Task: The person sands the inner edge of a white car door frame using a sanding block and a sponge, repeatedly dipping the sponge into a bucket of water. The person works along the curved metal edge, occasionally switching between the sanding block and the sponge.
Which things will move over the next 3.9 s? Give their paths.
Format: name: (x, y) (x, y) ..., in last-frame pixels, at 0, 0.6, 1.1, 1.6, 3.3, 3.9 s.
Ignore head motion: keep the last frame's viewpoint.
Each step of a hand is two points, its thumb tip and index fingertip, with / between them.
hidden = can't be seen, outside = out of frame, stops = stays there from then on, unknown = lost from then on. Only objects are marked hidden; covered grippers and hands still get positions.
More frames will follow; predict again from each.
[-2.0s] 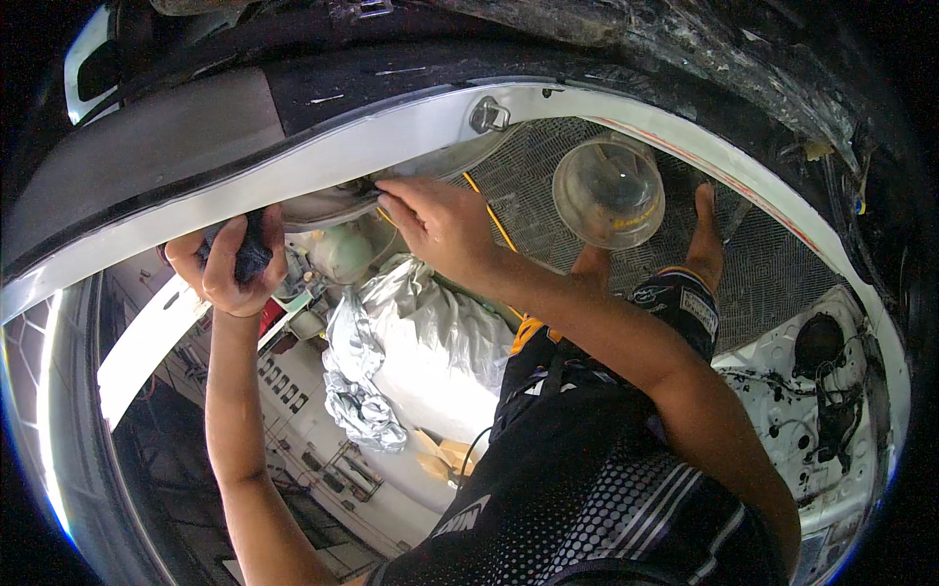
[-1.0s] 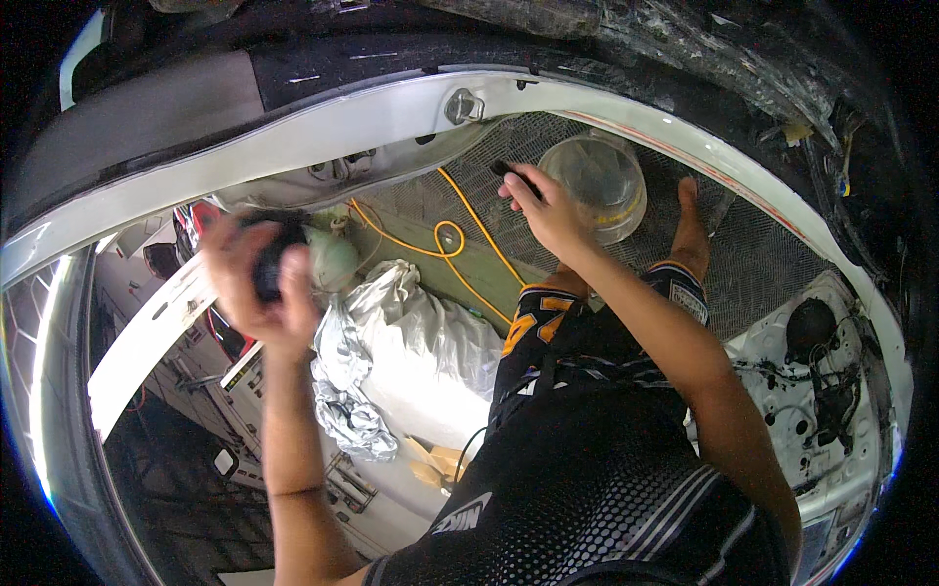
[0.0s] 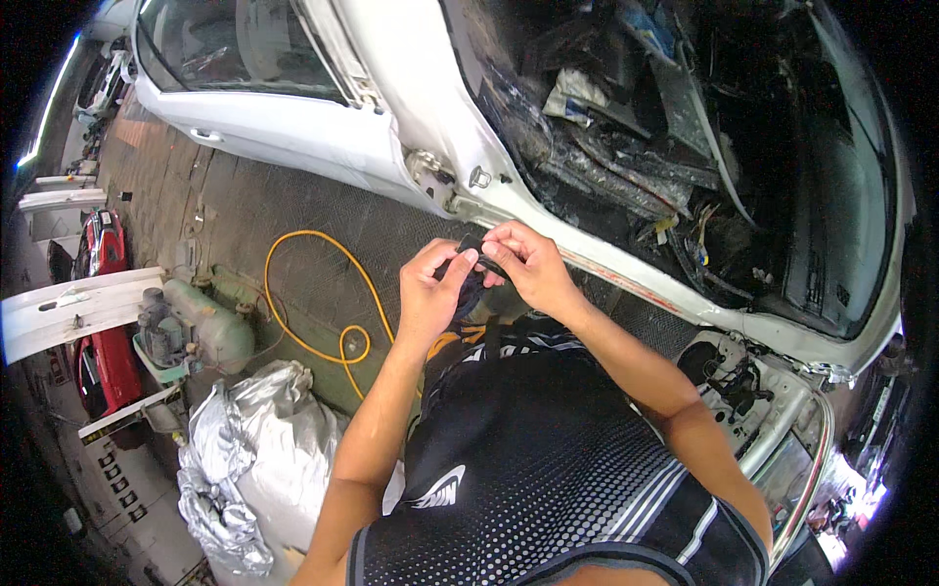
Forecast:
small black and yellow sanding block: (478, 252) (514, 227) (538, 189) (531, 163) (510, 212) (472, 233)
dark cloth-like sponge: (462, 290) (471, 258) (514, 230) hidden (510, 271) (466, 265)
left hand: (472, 256)/(470, 259) (490, 249)/(487, 231) (532, 201)/(525, 194) (525, 186)/(522, 166) (513, 218)/(504, 204) (460, 221)/(454, 225)
right hand: (486, 249)/(483, 247) (540, 226)/(542, 200) (551, 192)/(543, 183) (542, 162)/(532, 173) (527, 213)/(521, 193) (482, 237)/(482, 231)

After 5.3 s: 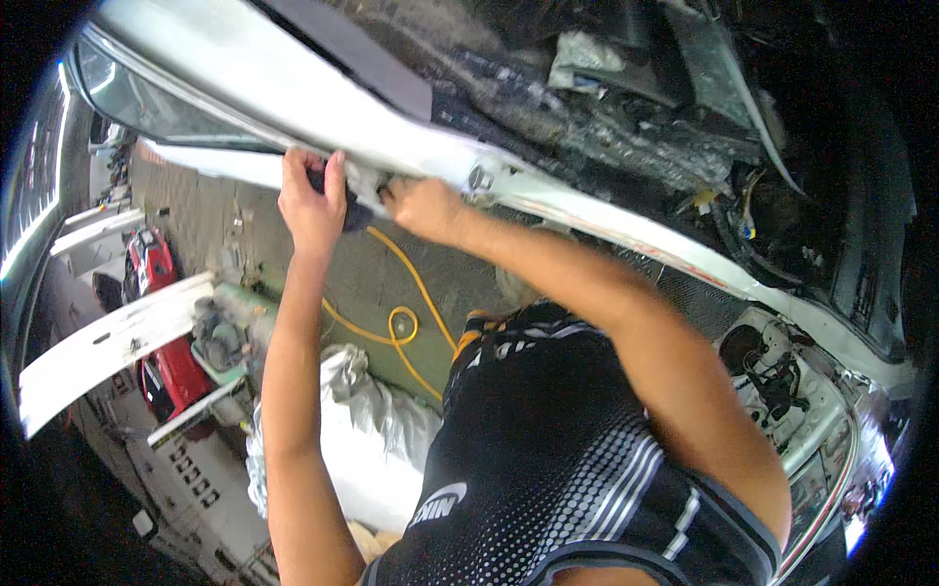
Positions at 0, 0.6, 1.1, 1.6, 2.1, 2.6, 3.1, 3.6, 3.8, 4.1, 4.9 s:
small black and yellow sanding block: (384, 192) (389, 180) (395, 177) (389, 169) (404, 182) (385, 180) (381, 181) (421, 196) (394, 199) (390, 207) (410, 207)
left hand: (339, 154)/(314, 161) (346, 152)/(325, 158) (344, 150)/(326, 155) (344, 142)/(323, 144) (334, 150)/(314, 152) (330, 151)/(311, 152) (324, 152)/(308, 153) (314, 161)/(296, 162) (312, 168)/(296, 165) stops
right hand: (400, 209)/(397, 199) (396, 200)/(390, 188) (402, 201)/(397, 189) (403, 191)/(398, 180) (419, 204)/(409, 188) (391, 208)/(386, 198) (390, 209)/(389, 198) (422, 213)/(422, 206) (394, 213)/(396, 208) (387, 207)/(392, 200) (407, 209)/(415, 202)

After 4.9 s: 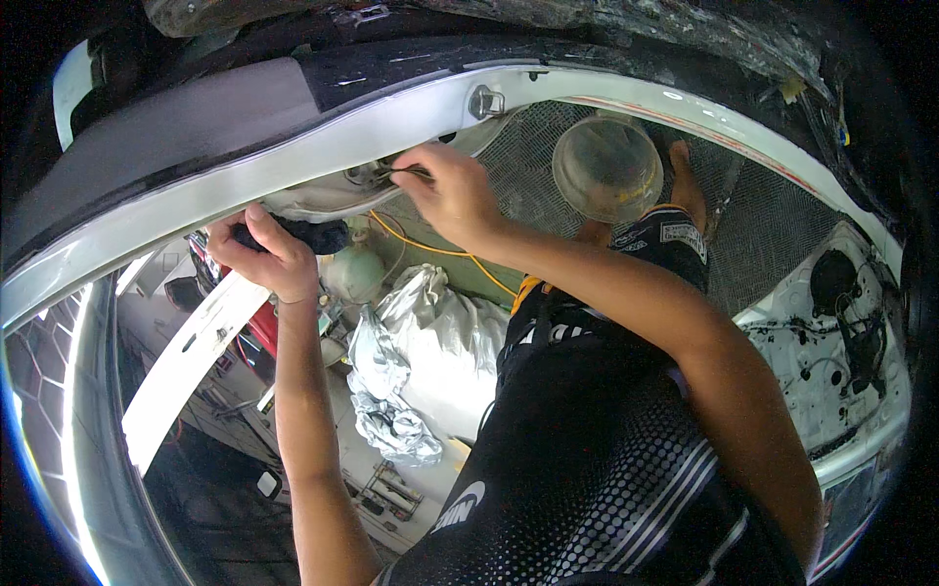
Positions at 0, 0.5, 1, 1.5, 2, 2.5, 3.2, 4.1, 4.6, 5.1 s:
small black and yellow sanding block: (399, 173) (391, 183) (369, 195) (362, 189) (369, 192) (362, 202) (333, 194) (362, 182) (366, 186) (353, 187)
right hand: (395, 178)/(404, 164) (407, 194)/(407, 178) (384, 199)/(382, 188) (375, 195)/(352, 174) (388, 209)/(373, 184) (356, 205)/(350, 184) (335, 193)/(323, 179) (394, 200)/(378, 189) (348, 184)/(348, 177) (358, 193)/(351, 174)

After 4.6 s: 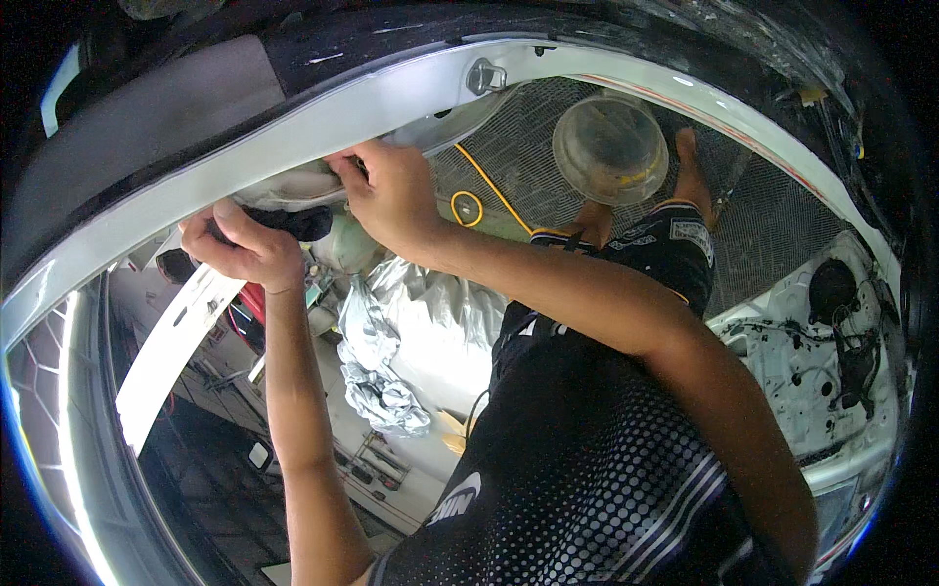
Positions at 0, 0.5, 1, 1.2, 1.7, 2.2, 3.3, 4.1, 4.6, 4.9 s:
small black and yellow sanding block: (352, 164) (338, 164) (374, 161) (362, 172) (376, 171) (328, 172) (306, 174) (383, 158) (395, 169) (419, 168)
left hand: (217, 205)/(211, 202) (215, 206)/(205, 200) (217, 214)/(209, 207) (216, 213)/(209, 207) (217, 215)/(212, 207) (219, 204)/(213, 197) (209, 206)/(208, 197) (211, 222)/(210, 212) (221, 234)/(202, 215) (228, 238)/(201, 222)
right hand: (333, 162)/(333, 154) (344, 170)/(337, 151) (382, 171)/(375, 154) (383, 186)/(378, 171) (345, 190)/(338, 157) (304, 183)/(315, 160) (282, 181)/(281, 160) (418, 176)/(386, 152) (418, 186)/(390, 163) (418, 181)/(404, 164)

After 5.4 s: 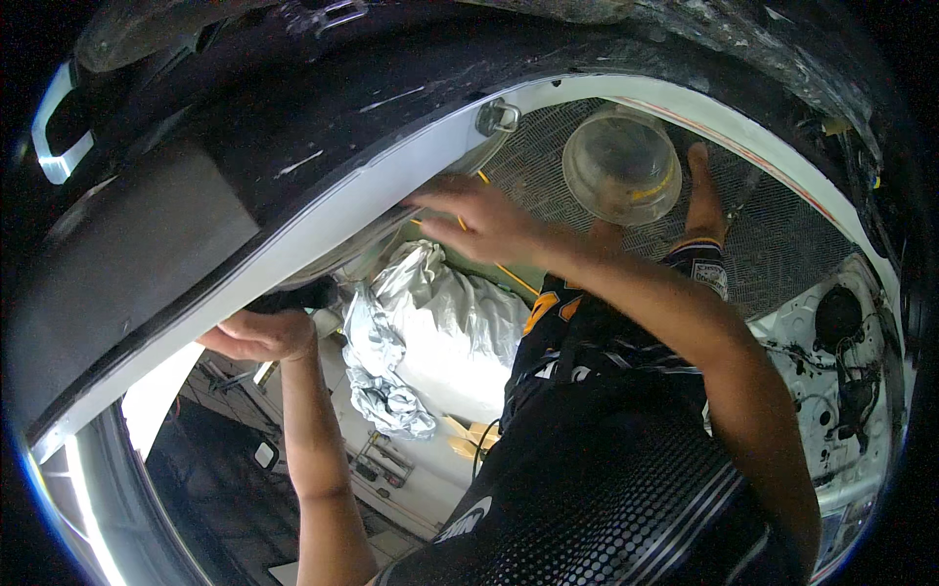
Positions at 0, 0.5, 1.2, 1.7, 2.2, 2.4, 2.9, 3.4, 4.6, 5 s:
small black and yellow sanding block: (428, 211) (430, 210) (477, 158) (433, 216) (456, 194) (448, 202) (446, 164) (462, 140) (426, 147) (423, 130)
dark cloth-like sponge: (296, 297) (299, 300) (299, 298) (297, 297) (297, 298) (298, 297) (292, 288) (290, 278) (287, 280) (284, 267)
left hand: (234, 298)/(196, 290) (252, 275)/(197, 300) (243, 294)/(199, 296) (234, 306)/(199, 292) (237, 289)/(194, 294) (247, 288)/(206, 281) (211, 298)/(211, 275) (207, 287)/(207, 261) (204, 288)/(206, 261) (197, 277)/(201, 252)
right hand: (428, 223)/(413, 198) (446, 218)/(417, 193) (491, 168)/(467, 155) (424, 231)/(404, 205) (442, 206)/(434, 189) (438, 217)/(428, 190) (430, 163)/(445, 163) (437, 142)/(442, 150) (402, 165)/(426, 146) (389, 141)/(429, 128)

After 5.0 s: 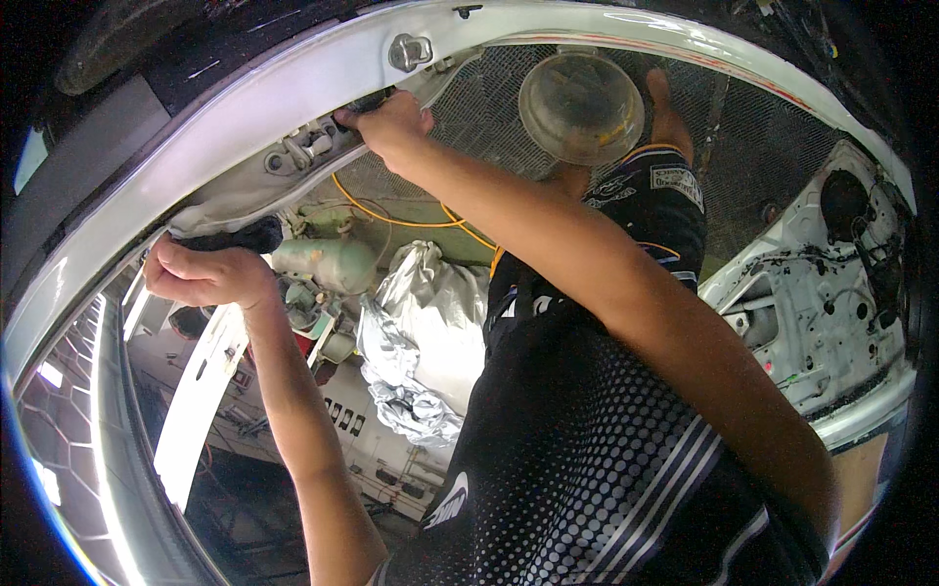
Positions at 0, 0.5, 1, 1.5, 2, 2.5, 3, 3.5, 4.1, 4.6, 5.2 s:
small black and yellow sanding block: (364, 105) (356, 116) (359, 116) (366, 115) (381, 116) (382, 116) (365, 132) (349, 146) (357, 141) (509, 99) (605, 154)
dark cloth-like sponge: (239, 239) (234, 244) (238, 245) (231, 245) (242, 248) (239, 249) (241, 253) (243, 254) (243, 250) (247, 209) (590, 283)
left hand: (158, 253)/(165, 237) (159, 258)/(166, 245) (159, 260)/(168, 244) (158, 255)/(166, 245) (166, 263)/(171, 250) (161, 263)/(170, 254) (163, 263)/(169, 253) (164, 271)/(168, 256) (169, 267)/(172, 251) (190, 204)/(191, 199) (543, 294)/(533, 248)
right hand: (332, 121)/(371, 105) (333, 132)/(378, 109) (336, 119)/(368, 117) (371, 121)/(388, 108) (373, 122)/(397, 89) (369, 123)/(401, 86) (361, 132)/(377, 96) (345, 161)/(368, 129) (351, 159)/(374, 148) (489, 93)/(519, 90) (616, 135)/(590, 144)

